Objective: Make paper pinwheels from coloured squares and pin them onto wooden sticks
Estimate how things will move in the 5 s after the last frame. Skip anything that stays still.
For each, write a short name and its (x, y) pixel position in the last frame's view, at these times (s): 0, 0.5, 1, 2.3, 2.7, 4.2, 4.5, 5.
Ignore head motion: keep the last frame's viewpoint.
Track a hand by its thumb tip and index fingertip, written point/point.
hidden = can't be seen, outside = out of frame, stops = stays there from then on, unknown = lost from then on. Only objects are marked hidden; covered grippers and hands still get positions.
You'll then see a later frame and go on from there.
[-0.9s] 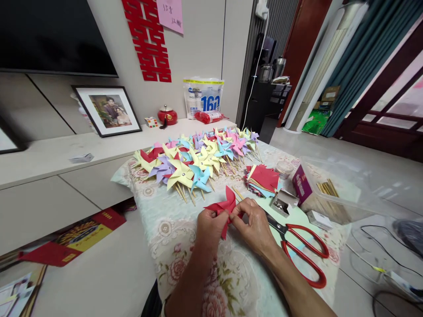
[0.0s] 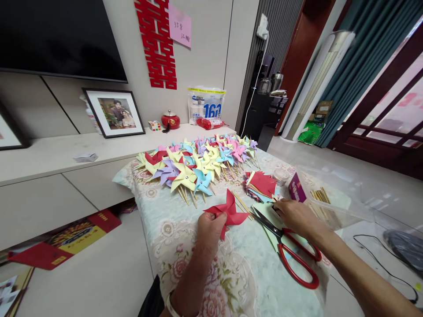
right hand: (282, 210)/(279, 215) (283, 209)/(277, 214) (283, 209)/(277, 213) (292, 218)/(284, 219) unknown

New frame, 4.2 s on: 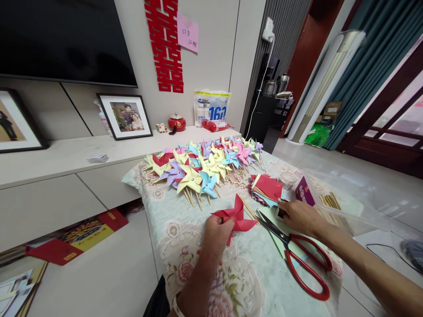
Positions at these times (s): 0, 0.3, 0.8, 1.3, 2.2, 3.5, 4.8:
red paper pinwheel: (236, 218) (236, 218) (236, 219) (236, 219) (229, 213) (226, 214) (230, 212)
small metal thumbtack: hidden hidden hidden hidden (266, 215) (238, 213) (250, 211)
left hand: (235, 219)/(236, 219) (235, 219)/(237, 219) (236, 219)/(235, 222) (235, 219)/(236, 222) (230, 212)/(228, 216) (225, 211)/(225, 212) (230, 212)/(230, 214)
right hand: (289, 213)/(285, 216) (287, 212)/(284, 215) (285, 213)/(284, 217) (286, 213)/(285, 219) (270, 214)/(273, 216) (235, 212)/(237, 215) (253, 210)/(253, 214)

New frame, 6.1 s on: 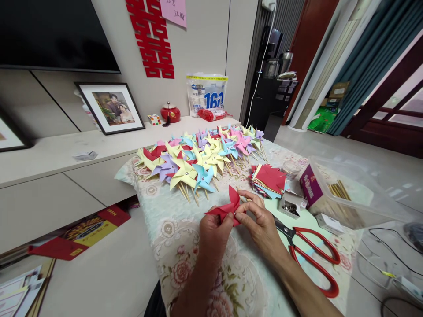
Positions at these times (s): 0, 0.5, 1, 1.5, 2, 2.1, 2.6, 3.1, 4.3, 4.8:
red paper pinwheel: (229, 208) (229, 208) (229, 208) (229, 208) (232, 208) (233, 208) (233, 207) (235, 208) (236, 212) (229, 209)
left hand: (234, 214)/(233, 213) (233, 214)/(233, 215) (234, 216)/(232, 218) (234, 215)/(233, 219) (235, 213)/(238, 211) (235, 213)/(238, 211) (236, 213)/(234, 214) (237, 214)/(237, 213) (239, 217)/(235, 215) (233, 209)/(228, 205)
right hand: (236, 212)/(236, 219) (237, 214)/(238, 222) (237, 214)/(239, 222) (236, 213)/(238, 221) (235, 211)/(244, 185) (235, 211)/(243, 186) (236, 211)/(241, 189) (236, 210)/(239, 191) (237, 216)/(239, 190) (253, 202)/(253, 190)

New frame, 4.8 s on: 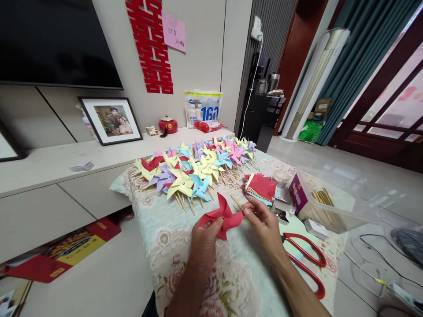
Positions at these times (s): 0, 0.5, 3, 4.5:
red paper pinwheel: (223, 217) (225, 219) (224, 220) (242, 231)
left hand: (227, 216)/(223, 212) (227, 218)/(222, 214) (225, 217)/(222, 215) (234, 232)/(244, 231)
right hand: (245, 209)/(246, 198) (260, 224)/(257, 217) unknown

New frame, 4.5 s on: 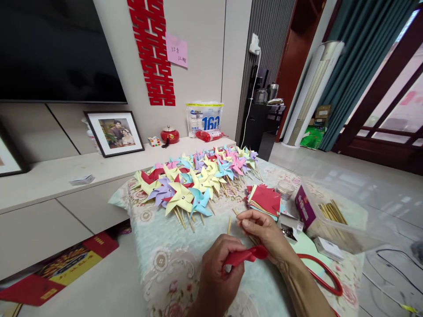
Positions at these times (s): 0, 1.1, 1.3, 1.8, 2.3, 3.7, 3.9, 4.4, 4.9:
red paper pinwheel: (246, 255) (252, 264) (251, 265) (251, 265) (252, 263) (249, 258) (249, 255) (243, 255) (251, 265)
wooden stick: (229, 226) (238, 231) (238, 231) (238, 232) (237, 230) (242, 223) (243, 222) (233, 239) (240, 235)
left hand: (238, 256)/(248, 256) (247, 263)/(254, 265) (246, 263)/(252, 265) (247, 264)/(254, 264) (247, 259)/(250, 262) (242, 258)/(250, 257) (240, 255)/(248, 255) (236, 251)/(242, 250) (247, 257)/(247, 260)
right hand: (242, 221)/(239, 219) (239, 227)/(237, 229) (239, 228)/(238, 229) (238, 226)/(239, 230) (238, 226)/(238, 231) (259, 208)/(262, 209) (256, 210)/(258, 208) (239, 227)/(240, 227) (244, 223)/(241, 225)

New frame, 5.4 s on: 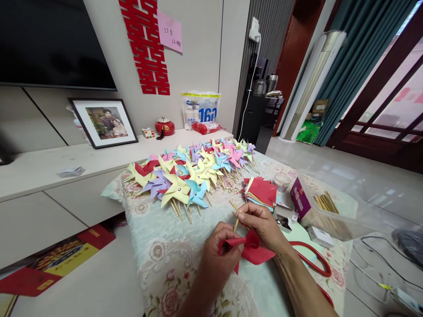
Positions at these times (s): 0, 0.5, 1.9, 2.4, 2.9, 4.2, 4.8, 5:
red paper pinwheel: (247, 248) (241, 246) (251, 275) (254, 278) stops
wooden stick: (235, 227) (233, 225) (239, 248) (240, 249) (244, 252) stops
red-handled scissors: (303, 257) (291, 262) (307, 287) hidden hidden (284, 276) stops
left hand: (241, 243)/(241, 247) (239, 243)/(238, 242) (242, 271)/(244, 275) (244, 273)/(246, 277) (246, 277)/(249, 279) stops
right hand: (236, 214)/(239, 219) (279, 229)/(280, 239) outside/(314, 297) unknown

